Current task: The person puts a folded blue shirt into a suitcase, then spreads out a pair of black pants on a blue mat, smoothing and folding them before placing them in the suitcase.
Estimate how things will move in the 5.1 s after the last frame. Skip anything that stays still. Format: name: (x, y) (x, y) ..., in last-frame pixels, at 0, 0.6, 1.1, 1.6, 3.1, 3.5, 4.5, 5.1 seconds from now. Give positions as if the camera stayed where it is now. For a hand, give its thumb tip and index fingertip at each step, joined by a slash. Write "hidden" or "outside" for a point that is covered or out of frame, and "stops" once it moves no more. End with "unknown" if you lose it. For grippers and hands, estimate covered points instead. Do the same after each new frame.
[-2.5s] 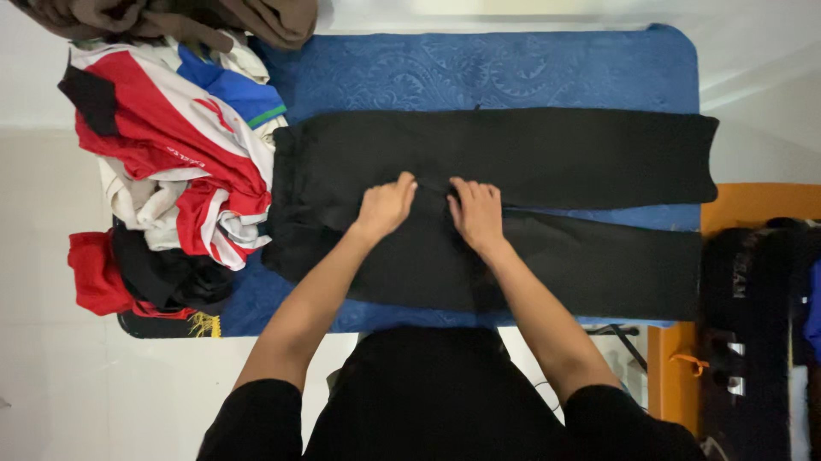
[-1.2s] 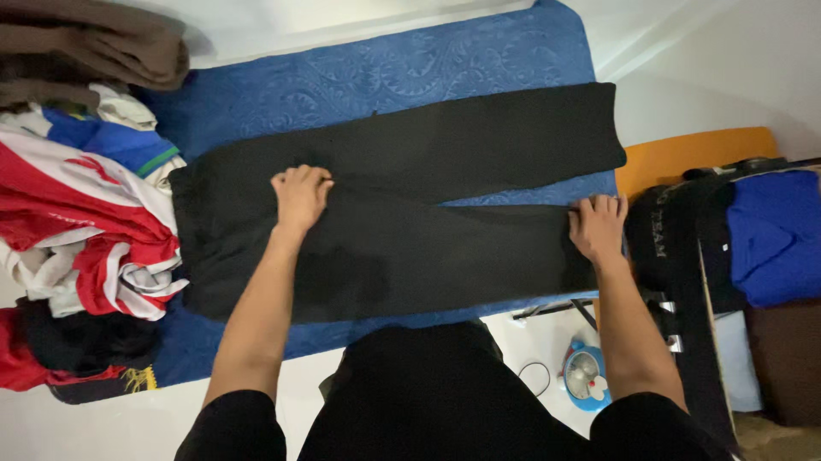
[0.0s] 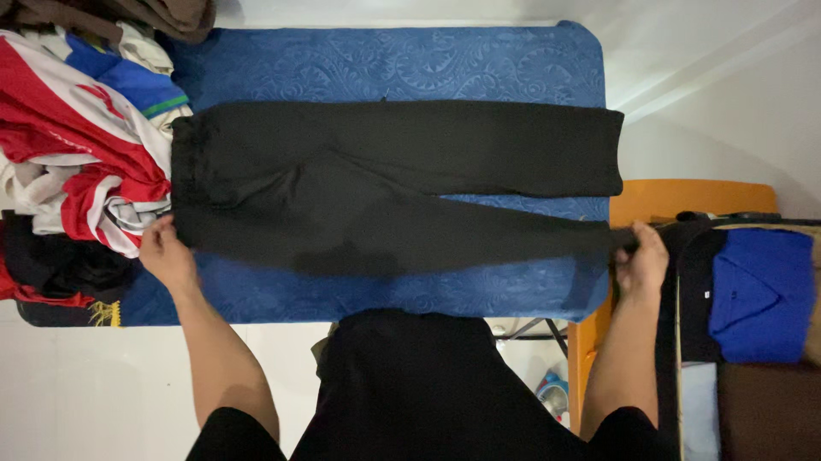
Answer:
black pants: (395, 183) (414, 158) (398, 152) (405, 156) (410, 150) (369, 222) (373, 232) (372, 231)
left hand: (165, 224)/(168, 217) (188, 123)/(184, 119) (251, 119)/(242, 101) (281, 110)/(273, 102) (209, 142)/(196, 142) (159, 239)/(126, 239) (339, 185)/(336, 180) (418, 200)/(417, 195)
right hand: (639, 225)/(636, 222) (641, 124)/(640, 132) (616, 119)/(626, 127) (631, 116)/(638, 124) (630, 154)/(634, 164) (590, 211)/(601, 212) (589, 191)/(593, 185) (549, 189)/(560, 176)

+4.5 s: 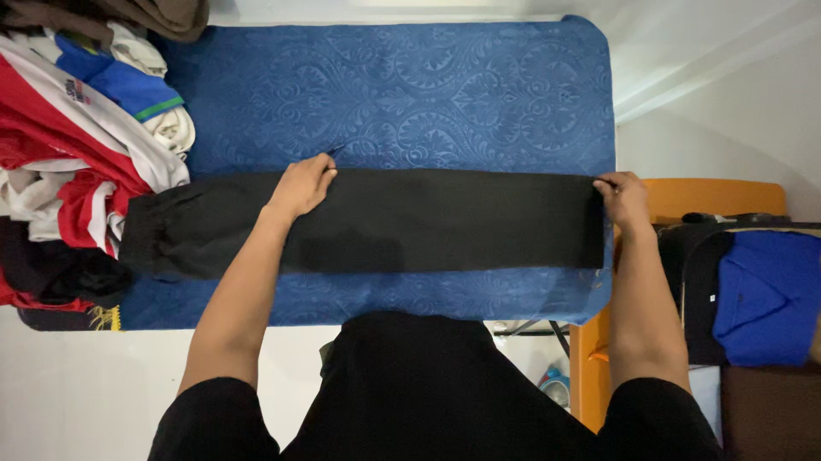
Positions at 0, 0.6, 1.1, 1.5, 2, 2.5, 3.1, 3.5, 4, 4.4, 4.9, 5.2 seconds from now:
left hand: (334, 172)/(331, 167) (415, 189)/(413, 184) (456, 229)/(456, 189) (480, 206)/(483, 181) (483, 212)/(488, 176) (443, 221)/(445, 196) (283, 207)/(281, 185) (282, 209)/(281, 181) (339, 201)/(347, 192) (420, 215)/(425, 178) (458, 218)/(459, 182) (485, 209)/(488, 168)
right hand: (594, 183)/(598, 177) (551, 181)/(562, 168) (523, 229)/(539, 199) (525, 201)/(540, 173) (569, 188)/(586, 160) (464, 217)/(475, 188) (459, 214)/(470, 185) (354, 231)/(345, 202) (462, 195)/(479, 171) (429, 217)/(455, 198) (508, 232)/(531, 214) (498, 202)/(507, 175)

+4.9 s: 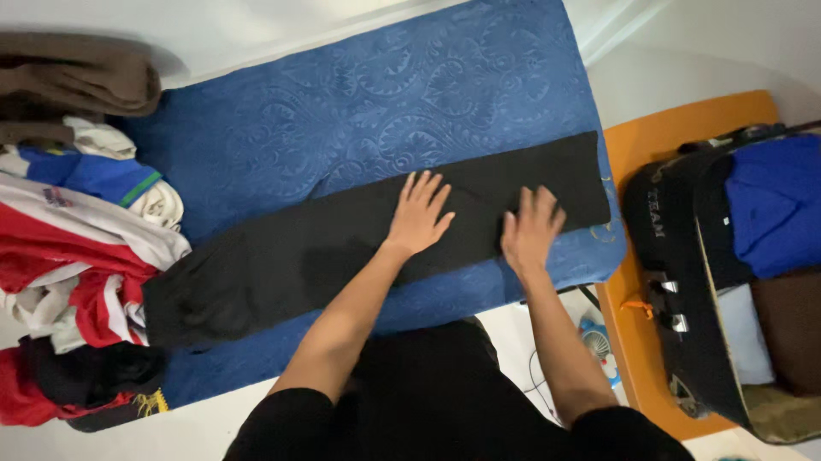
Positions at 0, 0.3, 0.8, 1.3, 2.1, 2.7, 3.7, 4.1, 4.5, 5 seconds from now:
black pants: (380, 236) (380, 236) (380, 236) (380, 236) (380, 236) (353, 241) (369, 227) (377, 231) stops
left hand: (455, 218)/(445, 183) (478, 201)/(469, 161) (455, 206)/(451, 176) (338, 244)/(322, 216) (147, 324)/(128, 321) (166, 337)/(153, 344) (173, 322)/(183, 322) (176, 301)/(180, 305) (177, 275)/(181, 282) (162, 292)/(164, 304)
right hand: (506, 217)/(524, 193) (488, 191)/(489, 162) (541, 164)/(556, 134) (352, 232)/(343, 203) (340, 235)/(329, 207) (165, 324)/(143, 326) (166, 287)/(186, 252) (195, 333)/(185, 321) (239, 343)/(212, 342) (250, 323)/(228, 304)

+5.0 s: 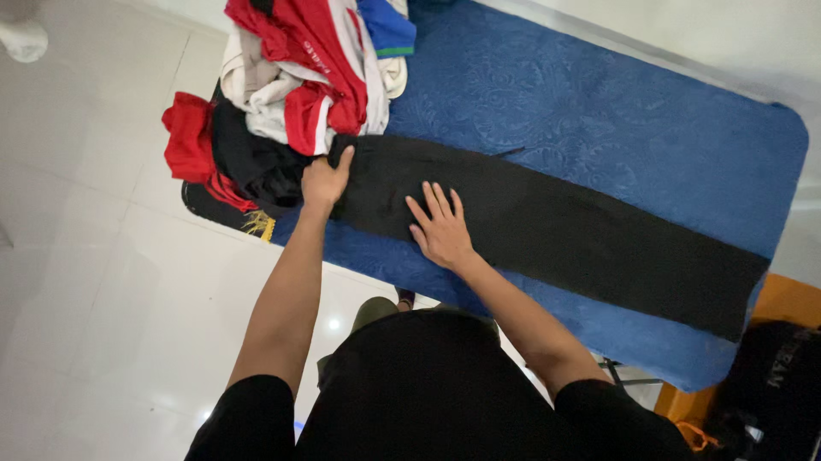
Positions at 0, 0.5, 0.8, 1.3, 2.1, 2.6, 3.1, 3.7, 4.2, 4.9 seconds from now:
black pants: (532, 225) (535, 226) (542, 224) (532, 232) (548, 202) (559, 191) (560, 204) (560, 216) (575, 217) (575, 217)
left hand: (350, 150)/(328, 161) (356, 162)/(331, 162) (405, 136)/(414, 116) (390, 175)/(387, 156) (378, 145)/(375, 114) (389, 184)/(397, 165) (382, 205)/(394, 190) (519, 249)/(522, 241) (611, 235)/(623, 227) (635, 225)/(638, 202)
right hand: (412, 227)/(409, 199) (595, 264)/(599, 242) (718, 284)/(726, 257) (728, 264)/(732, 232) (783, 244)/(788, 232) (795, 272)/(792, 264) (785, 296)/(782, 288) (771, 301)/(772, 299) (696, 246)/(696, 230) (781, 252)/(796, 235)

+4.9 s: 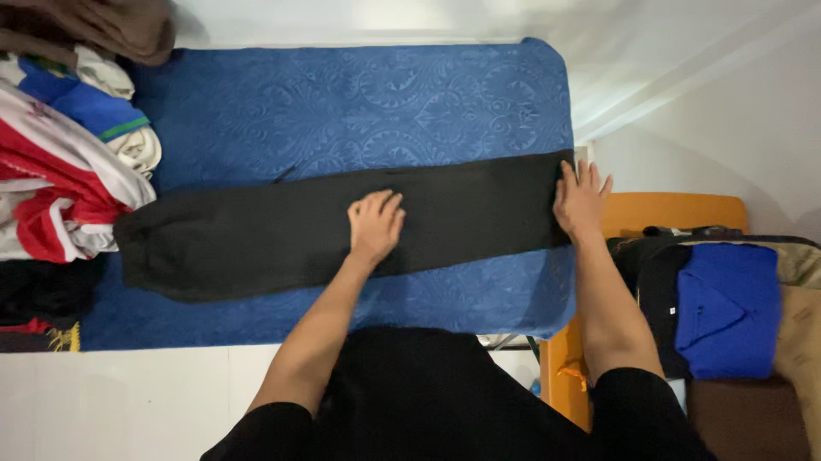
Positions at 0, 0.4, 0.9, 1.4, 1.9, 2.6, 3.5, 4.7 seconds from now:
left hand: (405, 214)/(398, 192) (384, 179)/(377, 170) (396, 185)/(392, 174) (393, 179)/(388, 172) (414, 185)/(412, 169) (415, 168)/(409, 166) (444, 213)/(436, 180) (314, 278)/(299, 248)
right hand: (560, 183)/(566, 162) (556, 164)/(558, 151) (548, 167)/(543, 142) (528, 166)/(532, 157) (563, 159)/(575, 146) (570, 156)/(574, 155) (536, 186)/(549, 158) (375, 244)/(379, 212)

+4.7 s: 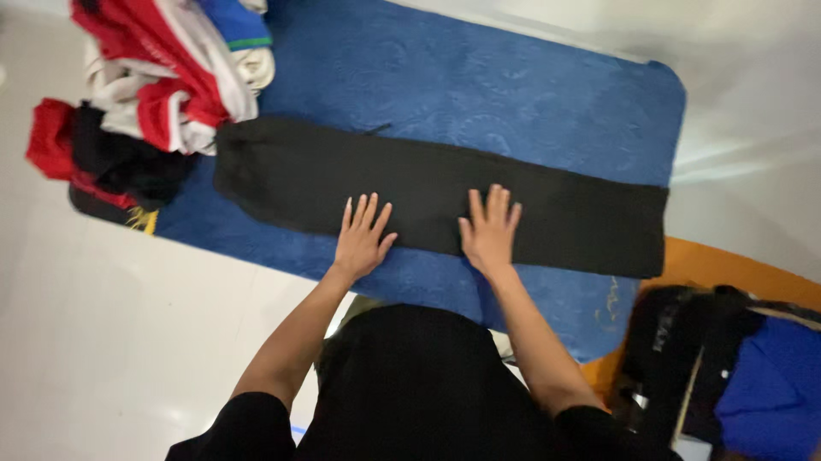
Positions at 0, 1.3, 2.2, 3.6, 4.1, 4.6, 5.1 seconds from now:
black pants: (439, 199) (439, 197) (459, 195) (465, 196) (433, 191) (444, 196) (463, 203)
left hand: (396, 236)/(390, 204) (243, 186)/(230, 183) (336, 222)/(343, 197) (343, 226)/(348, 204) (236, 164)/(229, 158) (280, 183)/(263, 163) (384, 215)/(375, 197)
right hand: (462, 221)/(475, 190) (267, 187)/(263, 156) (339, 160)/(364, 138) (423, 48)/(413, 55) (360, 125)/(363, 130) (389, 210)/(383, 206) (548, 243)/(547, 238)

